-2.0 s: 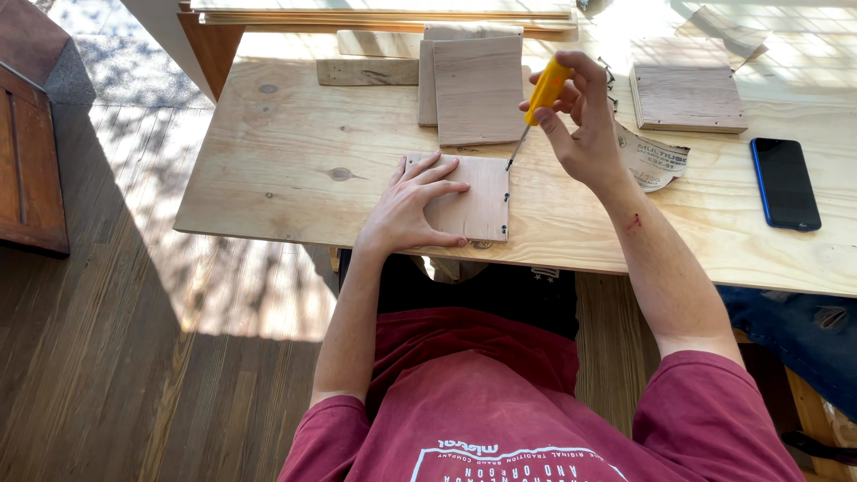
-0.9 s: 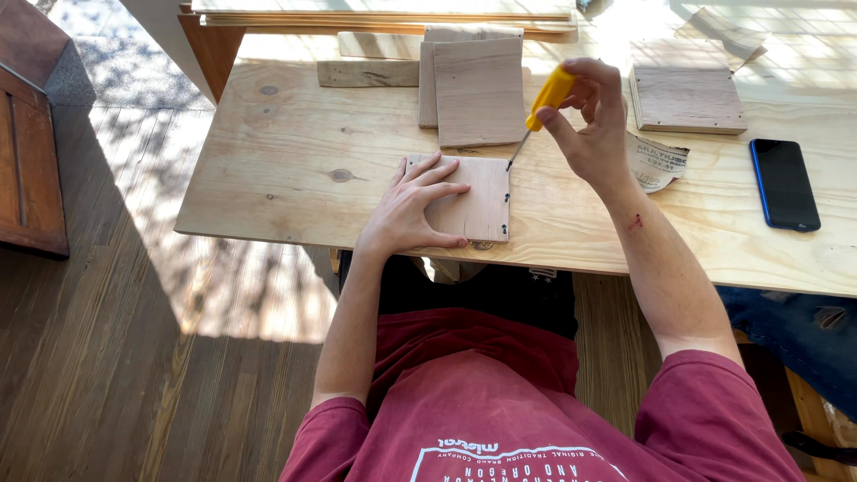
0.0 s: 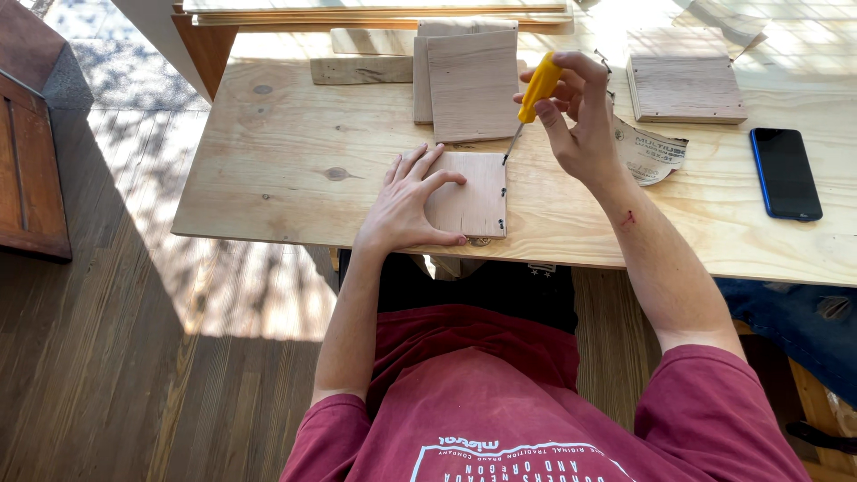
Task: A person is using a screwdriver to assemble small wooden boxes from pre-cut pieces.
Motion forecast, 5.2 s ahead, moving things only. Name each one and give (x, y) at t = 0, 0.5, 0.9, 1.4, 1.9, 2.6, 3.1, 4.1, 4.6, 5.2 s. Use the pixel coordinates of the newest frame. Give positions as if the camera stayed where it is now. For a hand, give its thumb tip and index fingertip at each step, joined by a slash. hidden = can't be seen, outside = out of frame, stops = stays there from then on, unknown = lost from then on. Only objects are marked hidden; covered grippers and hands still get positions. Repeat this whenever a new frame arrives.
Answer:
yellow-handled screwdriver: (533, 102) (533, 122) (540, 122) (539, 122) (536, 125) (533, 131) (533, 138) (536, 130) (537, 142) (526, 143)
right hand: (535, 98)/(554, 66) (535, 112)/(561, 69) (543, 113)/(568, 69) (540, 112)/(566, 72) (537, 118)/(561, 78) (548, 116)/(565, 86) (550, 125)/(562, 102) (553, 111)/(570, 89) (558, 121)/(569, 102) (534, 138)/(550, 104)

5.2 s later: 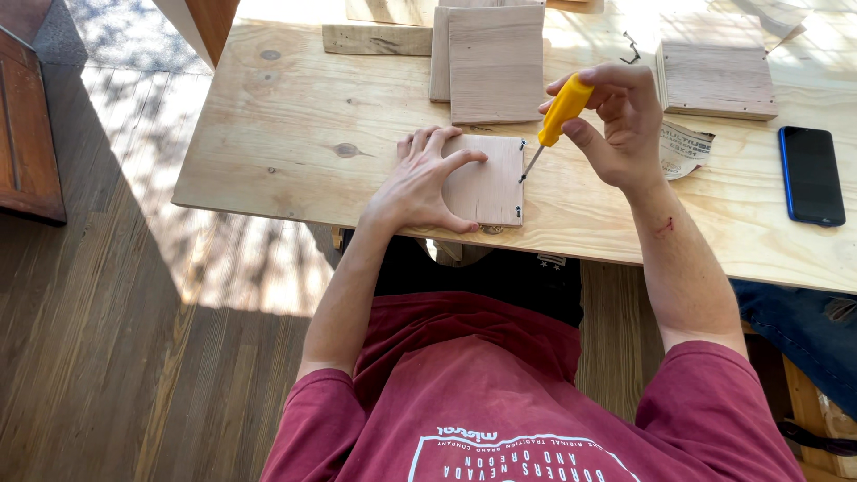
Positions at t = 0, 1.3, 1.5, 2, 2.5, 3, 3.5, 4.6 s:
yellow-handled screwdriver: (556, 123) (560, 120) (550, 119) (558, 130) (546, 132) (544, 132) (550, 129) (551, 141)
right hand: (564, 118)/(586, 82) (550, 120)/(603, 81) (564, 107)/(588, 79) (570, 114)/(591, 79) (557, 122)/(576, 84) (555, 123)/(569, 94) (565, 111)/(580, 78) (564, 136)/(581, 101)

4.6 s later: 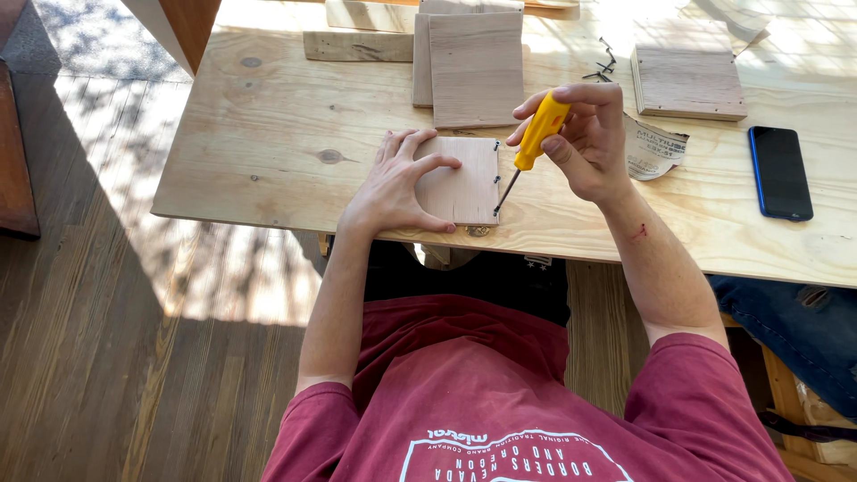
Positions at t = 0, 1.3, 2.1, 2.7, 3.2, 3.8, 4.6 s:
yellow-handled screwdriver: (533, 143) (528, 166) (525, 169) (525, 161) (529, 169) (535, 154) (572, 123)
plywood panel with three screws: (446, 179) (447, 180) (446, 180) (447, 180) (446, 180) (446, 179) (461, 169)
left hand: (453, 233)/(459, 169) (454, 237)/(458, 168) (454, 237)/(459, 167) (454, 237)/(459, 167) (454, 237)/(459, 167) (454, 238)/(458, 167) (466, 230)/(463, 152)
right hand: (546, 138)/(560, 103) (529, 190)/(533, 147) (522, 178)/(549, 135) (535, 154)/(541, 127) (514, 178)/(522, 150) (515, 164)/(526, 130) (563, 136)/(561, 132)

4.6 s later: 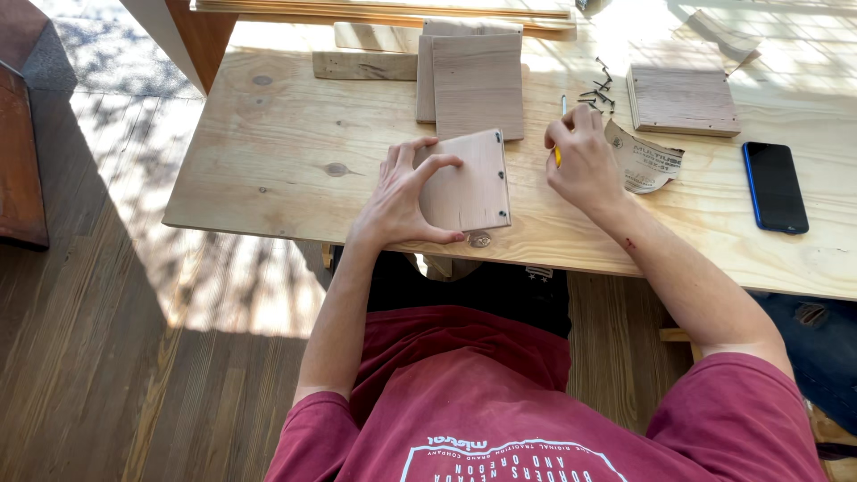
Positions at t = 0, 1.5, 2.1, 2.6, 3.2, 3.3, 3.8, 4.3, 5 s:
yellow-handled screwdriver: (560, 141) (557, 118) stops
plywood panel with three screws: (458, 183) (426, 169) (435, 180) (436, 185) (433, 189) (433, 189) (433, 187) (431, 184) (443, 186)
plain square plywood panel: (478, 87) (469, 145) (478, 137) (486, 132) (489, 132) (490, 132) (491, 132) (488, 135) (490, 157)
left hand: (463, 242)/(460, 167) (462, 235)/(398, 134) (471, 239)/(409, 145) (473, 248)/(416, 152) (463, 235)/(407, 158) (463, 235)/(407, 156) (462, 230)/(408, 156) (462, 228)/(406, 153) (474, 263)/(425, 151)
right hand: (558, 153)/(555, 148) (492, 167)/(467, 132) (489, 158)/(482, 119) (497, 153)/(490, 119) (490, 159)/(493, 124) (490, 159)/(493, 124) (493, 158)/(491, 128) (494, 159)/(499, 119) (513, 149)/(509, 130)

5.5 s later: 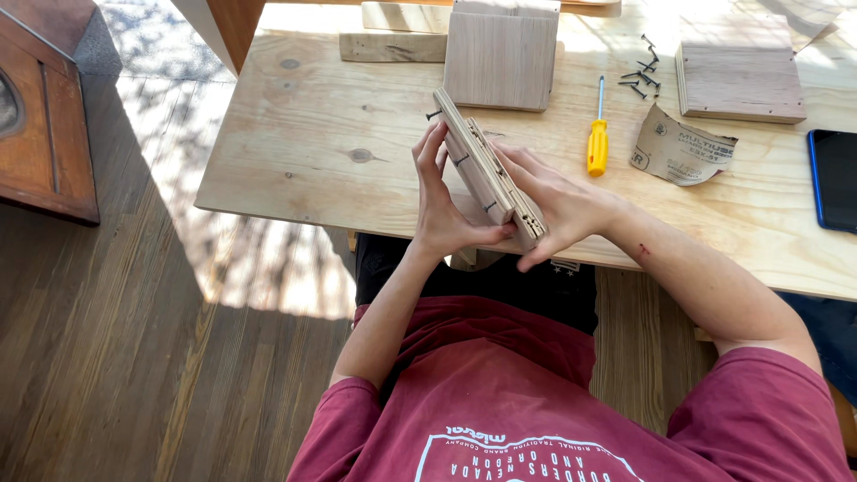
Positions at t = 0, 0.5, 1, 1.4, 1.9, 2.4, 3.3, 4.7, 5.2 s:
plywood panel with three screws: (471, 161) (482, 171) (472, 169) (466, 164) (463, 167) (463, 166) (461, 157) (495, 93) (505, 76)
plain square plywood panel: (508, 185) (532, 115) (533, 115) (530, 121) (531, 123) (530, 122) (531, 123) (554, 148) (540, 151)
left hand: (520, 232)/(439, 124) (520, 231)/(453, 137) (508, 222)/(457, 134) (499, 216)/(449, 130) (495, 214)/(446, 136) (493, 209)/(444, 135) (495, 219)/(449, 123) (442, 155)/(389, 73) (479, 136)/(527, 110)
right hand: (523, 282)/(482, 146) (530, 139)/(541, 104) (536, 159)/(529, 129) (532, 166)/(521, 141) (526, 169)/(516, 150) (522, 166)/(514, 155) (530, 167)/(520, 143) (584, 101)/(576, 81) (569, 110)/(572, 86)

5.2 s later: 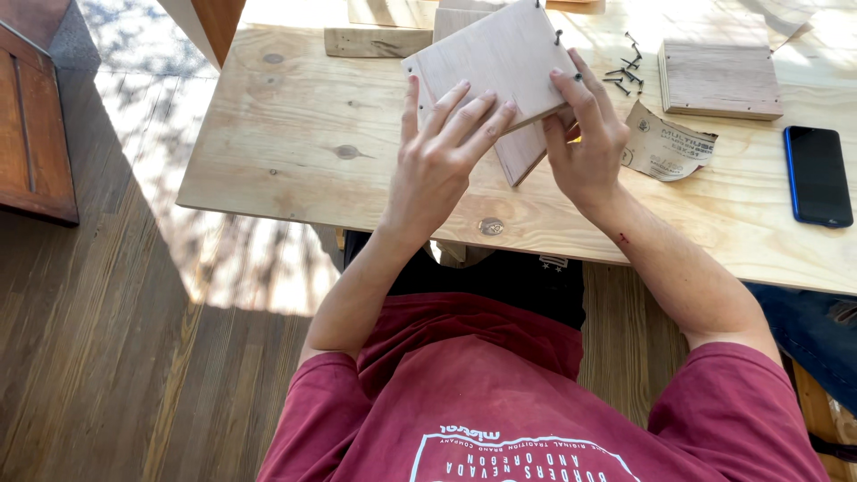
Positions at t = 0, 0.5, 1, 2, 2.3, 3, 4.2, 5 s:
yellow-handled screwdriver: (576, 126) (576, 126) (577, 131) (569, 85) (571, 74) outside outside outside
plywood panel with three screws: (489, 70) (446, 67) (445, 58) (468, 61) (467, 66) (475, 82) (468, 73) (466, 71)
left hand: (464, 130)/(510, 103) (456, 121)/(502, 88) (434, 100)/(498, 85) (466, 113)/(526, 87) (449, 121)/(532, 80) (456, 129)/(535, 95) (449, 123)/(532, 86) (448, 124)/(531, 86)
right hand: (553, 104)/(555, 79) (496, 151)/(565, 86) (577, 151)/(556, 131) (568, 49)/(535, 52) (540, 77)/(543, 47) outside outside outside

